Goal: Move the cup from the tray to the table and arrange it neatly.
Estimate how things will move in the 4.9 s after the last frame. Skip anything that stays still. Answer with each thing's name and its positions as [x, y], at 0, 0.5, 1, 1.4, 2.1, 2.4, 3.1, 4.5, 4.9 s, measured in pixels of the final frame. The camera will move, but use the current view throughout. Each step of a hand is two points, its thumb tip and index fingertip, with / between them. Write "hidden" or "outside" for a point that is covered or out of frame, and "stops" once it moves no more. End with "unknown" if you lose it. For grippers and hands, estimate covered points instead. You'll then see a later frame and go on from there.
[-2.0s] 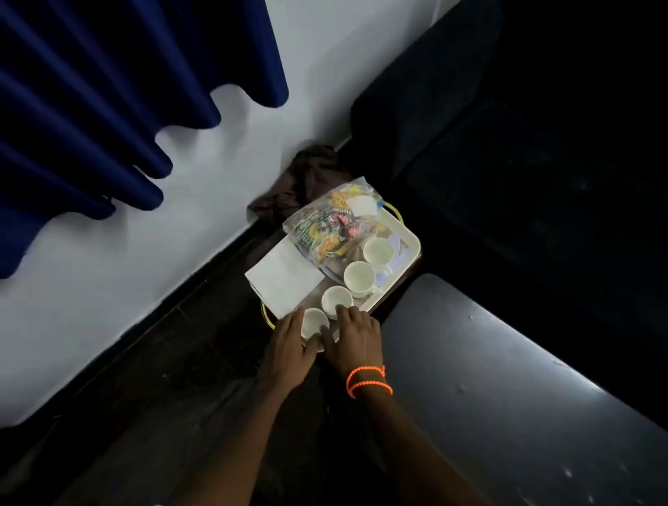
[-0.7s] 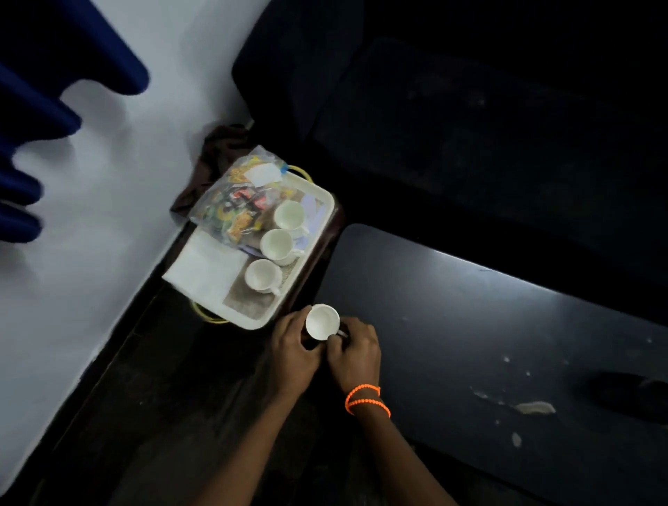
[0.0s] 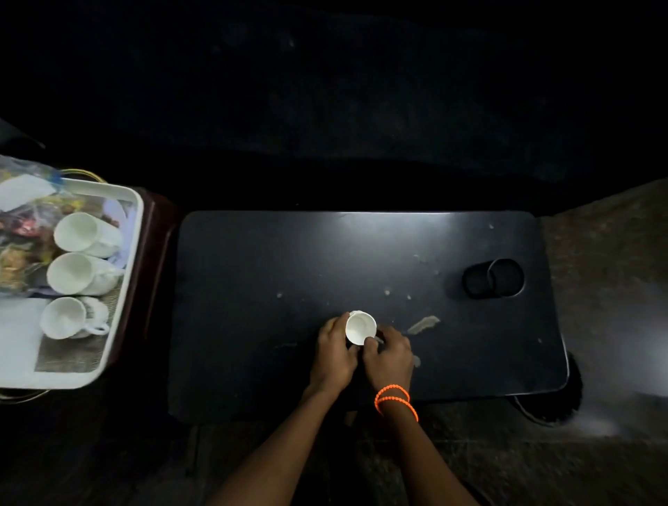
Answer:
white patterned cup: [71, 318] [71, 318] [71, 318] [64, 323] [287, 327] [328, 338] stops
plain white cup: [79, 274] [79, 274] [79, 274] [79, 274] [79, 274] [79, 274] [79, 274] [178, 289] [280, 303]
left hand: [355, 347]/[350, 315] [318, 344]/[304, 315] [66, 340]/[44, 331] outside/[51, 310] [263, 299]/[282, 306] [313, 303]/[326, 320] [240, 299]/[256, 305] [145, 287]/[169, 287] [255, 296]/[275, 300]
right hand: [371, 342]/[371, 331] [358, 334]/[375, 312] [105, 333]/[108, 307] [64, 334]/[66, 315] [284, 346]/[288, 328] [322, 353]/[326, 341] [292, 395]/[284, 397] [201, 292]/[189, 281] [305, 296]/[289, 292]

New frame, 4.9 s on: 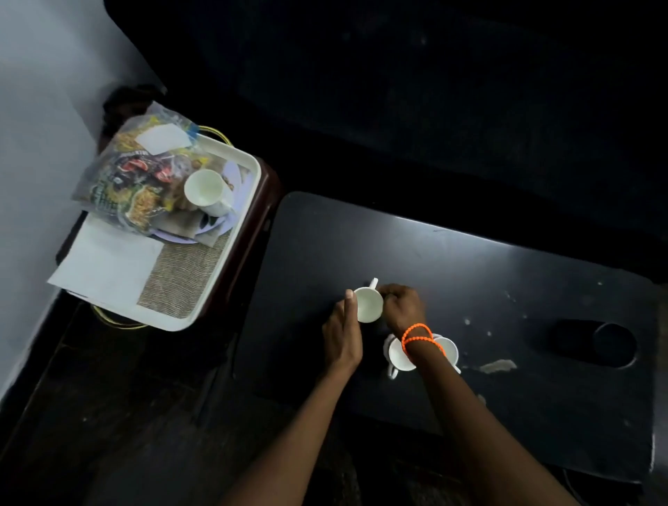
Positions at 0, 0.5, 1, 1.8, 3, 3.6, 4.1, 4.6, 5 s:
white patterned cup: [446, 352] [446, 352] [446, 352] [446, 352] [446, 352] [445, 357] [454, 367] [472, 399] [487, 413]
plain white cup: [366, 305] [381, 325] stops
plain white cup: [207, 191] [207, 191] [207, 191] [226, 185] [437, 300] stops
left hand: [348, 292]/[359, 299] [356, 312]/[366, 320] [210, 220]/[227, 228] [178, 161]/[208, 161] [443, 274]/[426, 295] [458, 362]/[435, 341] [450, 343]/[458, 356] [461, 363]/[468, 375] [480, 378]/[483, 390]
right hand: [391, 304]/[374, 295] [402, 315]/[389, 315] [297, 255]/[296, 245] [219, 213]/[236, 178] [476, 293]/[450, 306] [477, 341]/[454, 356] [481, 346]/[455, 356] [507, 389]/[473, 393] [521, 405]/[486, 405]

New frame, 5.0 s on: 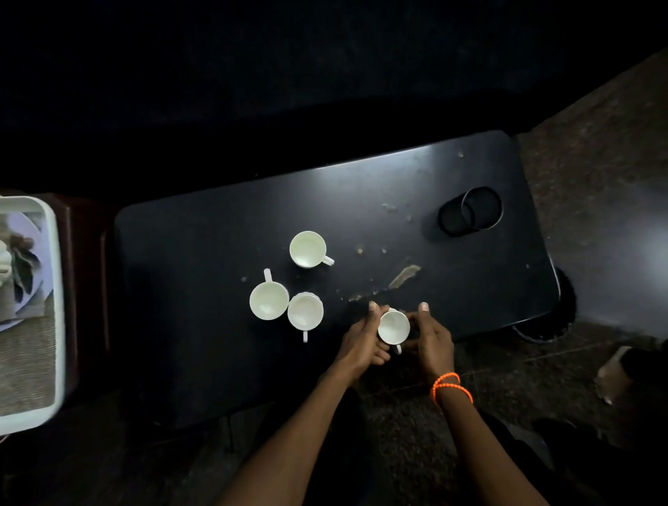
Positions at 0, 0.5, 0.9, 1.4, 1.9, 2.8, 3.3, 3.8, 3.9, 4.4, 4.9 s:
white patterned cup: [394, 328] [386, 325] [378, 329] stops
white patterned cup: [306, 311] [306, 311] [306, 311] [303, 319] [298, 356] stops
plain white cup: [308, 249] [308, 249] [308, 249] [308, 249] [308, 249] [308, 249] [315, 249] [346, 264] [353, 264] stops
left hand: [376, 301]/[391, 307] [363, 304]/[377, 304] [285, 335]/[295, 347] [281, 314]/[296, 310] [273, 353]/[288, 347] [220, 274]/[246, 266] [306, 199]/[307, 237] [322, 222]/[338, 257] [330, 223]/[345, 259] [339, 228]/[355, 262] [237, 266]/[250, 276]
right hand: [421, 304]/[399, 319] [414, 301]/[394, 317] [355, 300]/[350, 305] [317, 302]/[309, 301] [311, 341]/[300, 340] [337, 288]/[321, 300] [355, 242]/[329, 243] [383, 227]/[344, 247] [390, 226]/[351, 248] [393, 227]/[354, 252] [312, 260]/[304, 285]

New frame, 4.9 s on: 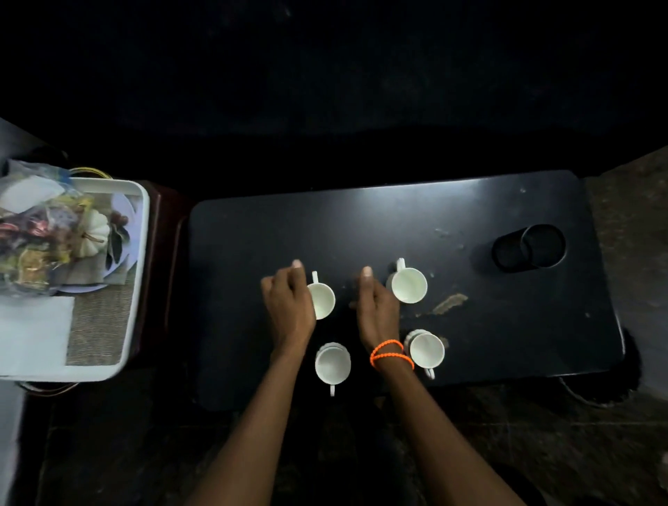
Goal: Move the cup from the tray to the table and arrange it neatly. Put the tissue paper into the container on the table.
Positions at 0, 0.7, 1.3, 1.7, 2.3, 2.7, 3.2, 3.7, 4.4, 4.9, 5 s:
plain white cup: [319, 300] [319, 289] stops
white tissue paper: [33, 330] [33, 330] [33, 330] [33, 330] [33, 330] [33, 330] [33, 330] [33, 330] [29, 327] [52, 319] [65, 303]
left hand: [295, 266]/[303, 278] [289, 267]/[315, 282] [347, 306]/[318, 271] [345, 304]/[315, 267] [356, 369]/[326, 338] [357, 368]/[327, 338] [295, 324]/[272, 321] [111, 332]/[85, 325] [37, 354]/[19, 338] [4, 345]/[3, 358] [21, 328]/[33, 328]
right hand: [366, 270]/[353, 295] [341, 266]/[324, 285] [381, 287]/[413, 263] [382, 296]/[412, 269] [399, 357]/[422, 332] [396, 363]/[418, 339] [355, 327]/[382, 324] [148, 328]/[164, 329] [38, 327]/[66, 309] [46, 313]/[44, 304] [57, 298]/[66, 286]

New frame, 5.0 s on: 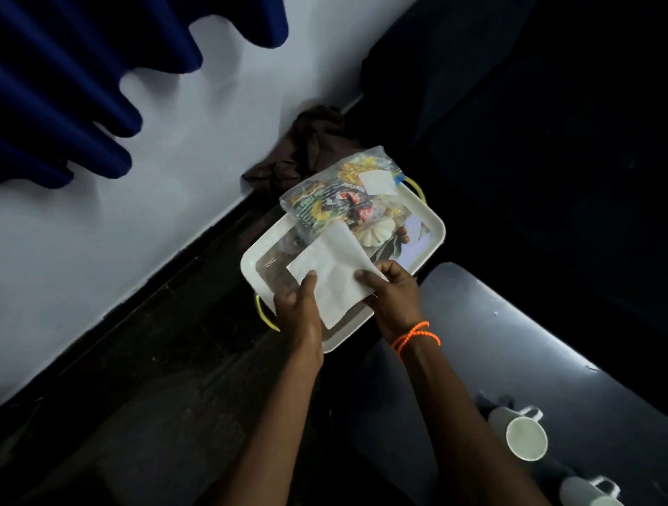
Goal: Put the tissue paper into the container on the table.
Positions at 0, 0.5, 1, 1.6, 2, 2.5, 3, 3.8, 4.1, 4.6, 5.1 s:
white tissue paper: [335, 271] [490, 322] outside outside outside outside outside outside outside stops
left hand: [314, 275]/[310, 274] [482, 336]/[483, 324] outside outside outside outside outside outside outside outside/[660, 487] [458, 267]/[462, 285]
right hand: [354, 277]/[370, 276] [504, 339]/[516, 329] outside outside outside outside outside outside outside outside [485, 280]/[486, 280]

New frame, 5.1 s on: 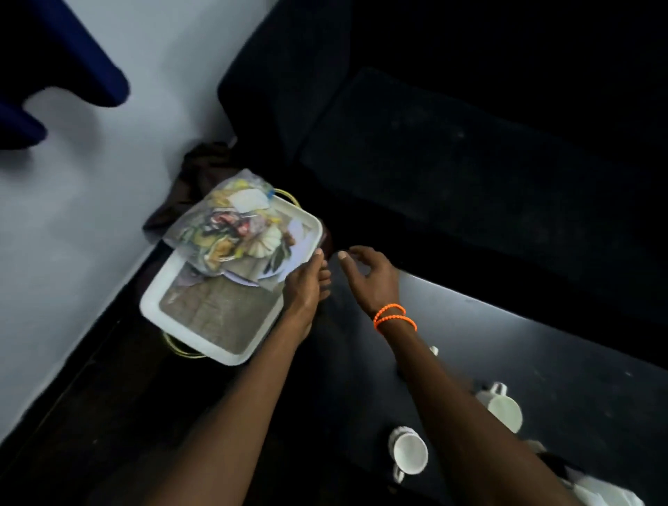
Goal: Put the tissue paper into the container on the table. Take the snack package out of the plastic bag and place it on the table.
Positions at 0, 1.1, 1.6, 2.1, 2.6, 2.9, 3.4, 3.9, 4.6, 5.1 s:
clear zip bag of snacks: [221, 224] [243, 238] [309, 261] [358, 322] [369, 334] [365, 335] [371, 329] [350, 319] [351, 326] [357, 328]
yellow snack packet: hidden [227, 191] [299, 226] [357, 294] [366, 305] [358, 312] [342, 298] [349, 298] [394, 300] [394, 300]
left hand: [320, 252]/[330, 266] [203, 203]/[198, 236] [281, 222]/[281, 238] [374, 318]/[371, 322] [390, 348]/[373, 342] [329, 303]/[318, 310] [328, 312]/[319, 317] [304, 297]/[298, 302] [309, 308]/[301, 308] [308, 307]/[302, 310]
right hand: [342, 256]/[349, 256] [216, 214]/[258, 226] [304, 252]/[300, 246] [387, 313]/[369, 313] [385, 327]/[387, 325] [415, 341]/[418, 329] [340, 312]/[336, 317] [364, 298]/[376, 308] [430, 287]/[444, 283] [333, 289]/[338, 288]

